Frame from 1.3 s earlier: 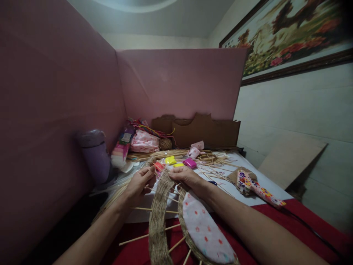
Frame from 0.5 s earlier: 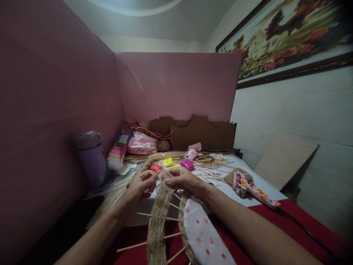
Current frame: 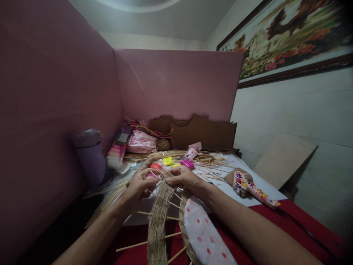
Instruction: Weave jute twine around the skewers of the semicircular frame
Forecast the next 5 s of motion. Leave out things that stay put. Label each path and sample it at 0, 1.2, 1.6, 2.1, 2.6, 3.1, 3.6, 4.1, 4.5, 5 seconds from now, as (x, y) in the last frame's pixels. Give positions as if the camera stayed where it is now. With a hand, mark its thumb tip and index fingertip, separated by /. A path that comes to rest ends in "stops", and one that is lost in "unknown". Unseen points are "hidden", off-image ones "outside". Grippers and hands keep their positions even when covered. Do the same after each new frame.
semicircular skewer frame with jute weave and polka-dot center: (179, 223) (179, 225) (179, 226) (180, 226) (181, 232) (181, 228) stops
jute twine strand: (158, 178) (160, 183) (160, 184) (159, 179) (155, 172) (162, 179) (164, 179) (163, 177) stops
left hand: (163, 179)/(161, 176) (163, 185)/(161, 191) (164, 185)/(161, 191) (161, 181)/(160, 184) (160, 172)/(151, 176) (163, 183)/(159, 190) (165, 180)/(163, 185) (164, 178)/(161, 181) (159, 181)/(161, 184) (159, 181)/(161, 185)
right hand: (165, 183)/(160, 179) (166, 183)/(162, 179) (167, 184)/(161, 173) (168, 184)/(161, 172) (167, 191)/(159, 178) (169, 185)/(163, 173) (169, 182)/(164, 170) stops

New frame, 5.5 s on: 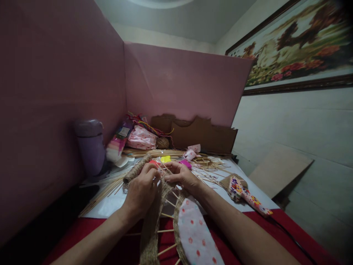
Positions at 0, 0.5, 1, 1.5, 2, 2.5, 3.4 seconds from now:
right hand: (165, 180)/(162, 167) (164, 181)/(161, 168) (161, 181)/(161, 177) (164, 180)/(161, 181) (163, 179)/(165, 175) (163, 177)/(165, 177) (163, 188)/(164, 186)

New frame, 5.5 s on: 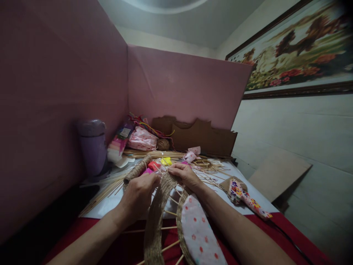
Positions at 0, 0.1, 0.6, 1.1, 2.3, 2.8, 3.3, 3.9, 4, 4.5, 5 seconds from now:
jute twine strand: (160, 176) (160, 176) (161, 177) (161, 177) (161, 177) (161, 177) (161, 177) (156, 176) (154, 176) (152, 178) (149, 175)
left hand: (154, 182)/(156, 189) (154, 182)/(156, 189) (155, 184)/(156, 191) (155, 185)/(157, 191) (156, 185)/(158, 192) (156, 184)/(158, 191) (156, 182)/(158, 190) (154, 177)/(153, 183) (152, 176)/(151, 181) (152, 181)/(150, 186) (151, 175)/(147, 180)
right hand: (168, 169)/(170, 172) (168, 169)/(169, 172) (168, 172)/(170, 172) (167, 170)/(170, 173) (166, 175)/(169, 178) (166, 174)/(169, 178) (166, 174)/(171, 179) (168, 172)/(174, 178) (170, 171)/(173, 176) (173, 169)/(177, 174) (173, 169)/(177, 173)

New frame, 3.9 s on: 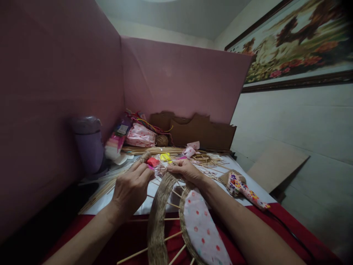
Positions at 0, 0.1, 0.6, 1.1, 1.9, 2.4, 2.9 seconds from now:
jute twine strand: (154, 172) (153, 172) (150, 174) (147, 171) (157, 175) (149, 168) (147, 166)
left hand: (152, 173)/(152, 179) (150, 172)/(149, 177) (151, 177)/(148, 182) (149, 171)/(146, 177) (160, 175)/(156, 184) (152, 166)/(147, 174) (152, 164)/(144, 172)

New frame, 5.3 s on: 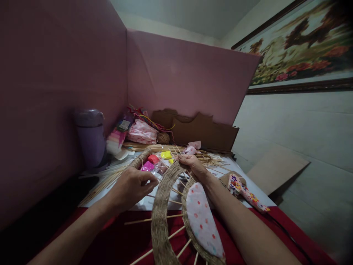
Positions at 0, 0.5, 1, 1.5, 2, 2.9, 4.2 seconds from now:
semicircular skewer frame with jute weave and polka-dot center: (183, 211) (183, 208) (185, 206) (184, 206) (184, 205) (183, 203) (179, 201)
right hand: (178, 157)/(177, 162) (182, 154)/(181, 158) (185, 150)/(180, 156) (184, 150)/(182, 156) (184, 151)/(181, 157) (181, 153)/(182, 157) (178, 153)/(182, 160)

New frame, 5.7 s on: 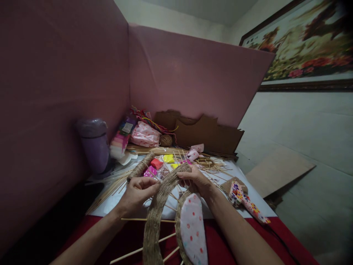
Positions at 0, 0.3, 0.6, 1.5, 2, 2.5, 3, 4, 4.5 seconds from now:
semicircular skewer frame with jute weave and polka-dot center: (176, 217) (176, 218) (175, 218) (174, 216) (173, 216) (165, 215) (164, 214) (166, 214) (171, 214)
left hand: (163, 185)/(161, 190) (166, 192)/(162, 196) (164, 187)/(161, 194) (159, 183)/(159, 189) stops
right hand: (177, 174)/(178, 172) (177, 173)/(179, 171) (176, 174)/(179, 173) (176, 173)/(177, 172) (178, 163)/(177, 165) (169, 183)/(160, 182) (167, 185)/(157, 182) (166, 185)/(159, 184) (211, 185)/(209, 185)

